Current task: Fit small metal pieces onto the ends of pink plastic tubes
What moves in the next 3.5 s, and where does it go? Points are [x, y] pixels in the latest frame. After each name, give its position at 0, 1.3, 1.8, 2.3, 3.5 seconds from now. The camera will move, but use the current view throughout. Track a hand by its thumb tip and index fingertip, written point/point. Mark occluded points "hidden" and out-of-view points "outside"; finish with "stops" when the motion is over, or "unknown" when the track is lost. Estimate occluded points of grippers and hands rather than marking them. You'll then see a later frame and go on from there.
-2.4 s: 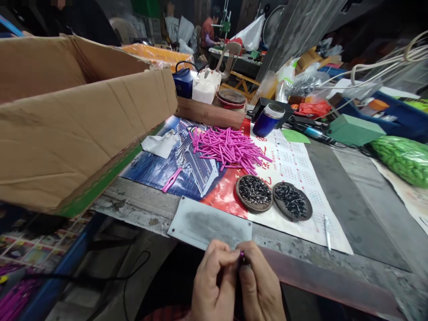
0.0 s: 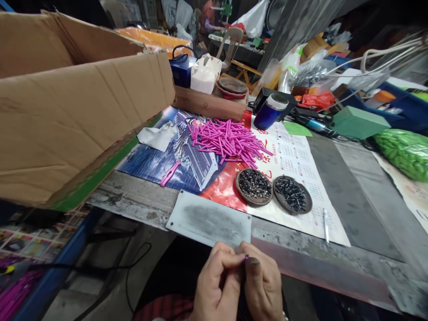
pink plastic tube: [246, 257] [239, 255] [236, 253] [233, 249] hidden
left hand: [236, 267]/[246, 270] [232, 260]/[238, 267] [228, 260]/[237, 258] [227, 258]/[235, 258] [233, 268]/[242, 275]
right hand: [252, 258]/[246, 284] [264, 263]/[246, 282] [234, 259]/[237, 253] [238, 251]/[234, 251] [251, 248]/[248, 278]

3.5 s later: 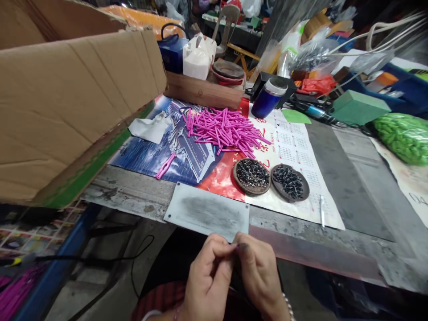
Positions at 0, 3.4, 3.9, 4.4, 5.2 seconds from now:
pink plastic tube: hidden [220, 236] [226, 246] [232, 256] [223, 251]
left hand: [231, 257]/[239, 262] [214, 241]/[219, 243] [224, 259]/[231, 270] [216, 261]/[226, 277] [212, 255]/[221, 272]

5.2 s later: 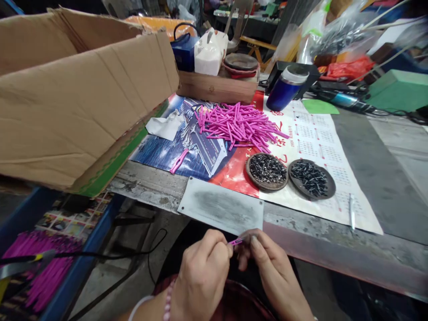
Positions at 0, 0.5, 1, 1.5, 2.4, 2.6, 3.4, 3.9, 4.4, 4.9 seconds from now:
pink plastic tube: [235, 243] [238, 236] [245, 241] [244, 236] [243, 235] [243, 235] [242, 233] [244, 238] [248, 228] [254, 233]
slim silver metal tool: [352, 212] [352, 212] [374, 217] [319, 221] [292, 247] [285, 250] [274, 253] [340, 236] [360, 208] [360, 208]
left hand: [224, 245]/[233, 263] [231, 240]/[241, 227] [264, 232]/[258, 221] [256, 222]/[257, 222] [254, 218]/[252, 227] [254, 219]/[252, 227] [252, 218]/[251, 224] [255, 222]/[251, 229] [254, 228]/[247, 222] [261, 244]/[257, 243]
right hand: [250, 235]/[240, 251] [344, 208]/[347, 208] [361, 207]/[357, 205] [278, 223]/[281, 221] [258, 226]/[255, 228] [254, 228]/[251, 227] [251, 226]/[243, 221] [295, 218]/[291, 221] [346, 206]/[365, 211] [256, 237]/[251, 248]

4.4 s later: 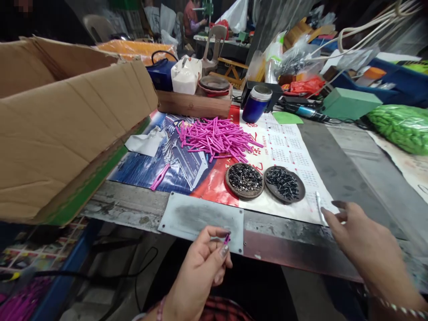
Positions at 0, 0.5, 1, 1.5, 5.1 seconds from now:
pink plastic tube: [226, 242] [231, 247] [230, 255] [229, 263] hidden
left hand: [230, 242]/[227, 235] [235, 258]/[235, 256] [228, 268]/[234, 268] [222, 267]/[230, 271] [222, 160]/[219, 155]
right hand: [315, 208]/[330, 211] [233, 251]/[228, 263] [233, 250]/[232, 273] [241, 239]/[234, 265] [259, 236]/[251, 234]

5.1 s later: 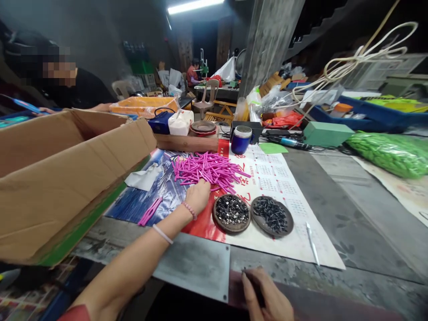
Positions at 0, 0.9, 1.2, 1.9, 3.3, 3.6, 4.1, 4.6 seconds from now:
pink plastic tube: hidden [218, 307] [213, 303] [201, 270] [202, 270] [203, 271] [194, 257] [201, 272]
small metal piece: hidden hidden hidden hidden hidden hidden [225, 241] [213, 276]
left hand: [213, 193]/[210, 187] [192, 317]/[204, 318] [199, 307]/[209, 311] [193, 274]/[200, 278] [193, 276]/[200, 278] [193, 277]/[201, 279] [197, 257]/[202, 267] [213, 276]/[212, 286]

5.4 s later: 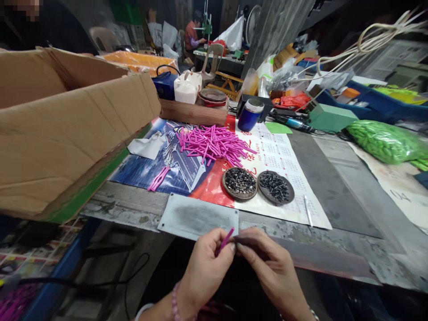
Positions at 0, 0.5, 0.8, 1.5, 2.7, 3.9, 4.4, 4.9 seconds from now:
pink plastic tube: [225, 241] [236, 239] [234, 248] [234, 250] hidden [218, 236] [221, 235] [227, 240]
small metal piece: [243, 231] [250, 232] [240, 242] hidden hidden hidden hidden hidden
left hand: [234, 243]/[232, 251] [233, 238]/[236, 249] [227, 248]/[230, 258] [227, 250]/[228, 258] [230, 256]/[238, 248] [216, 235]/[219, 241] [221, 235]/[223, 238] [229, 239]/[232, 242]
right hand: [239, 245]/[233, 243] [251, 234]/[252, 226] [243, 240]/[242, 235] [243, 251]/[237, 242] [236, 241]/[244, 258] [241, 210]/[244, 212] [234, 239]/[228, 239] [243, 244]/[235, 237]

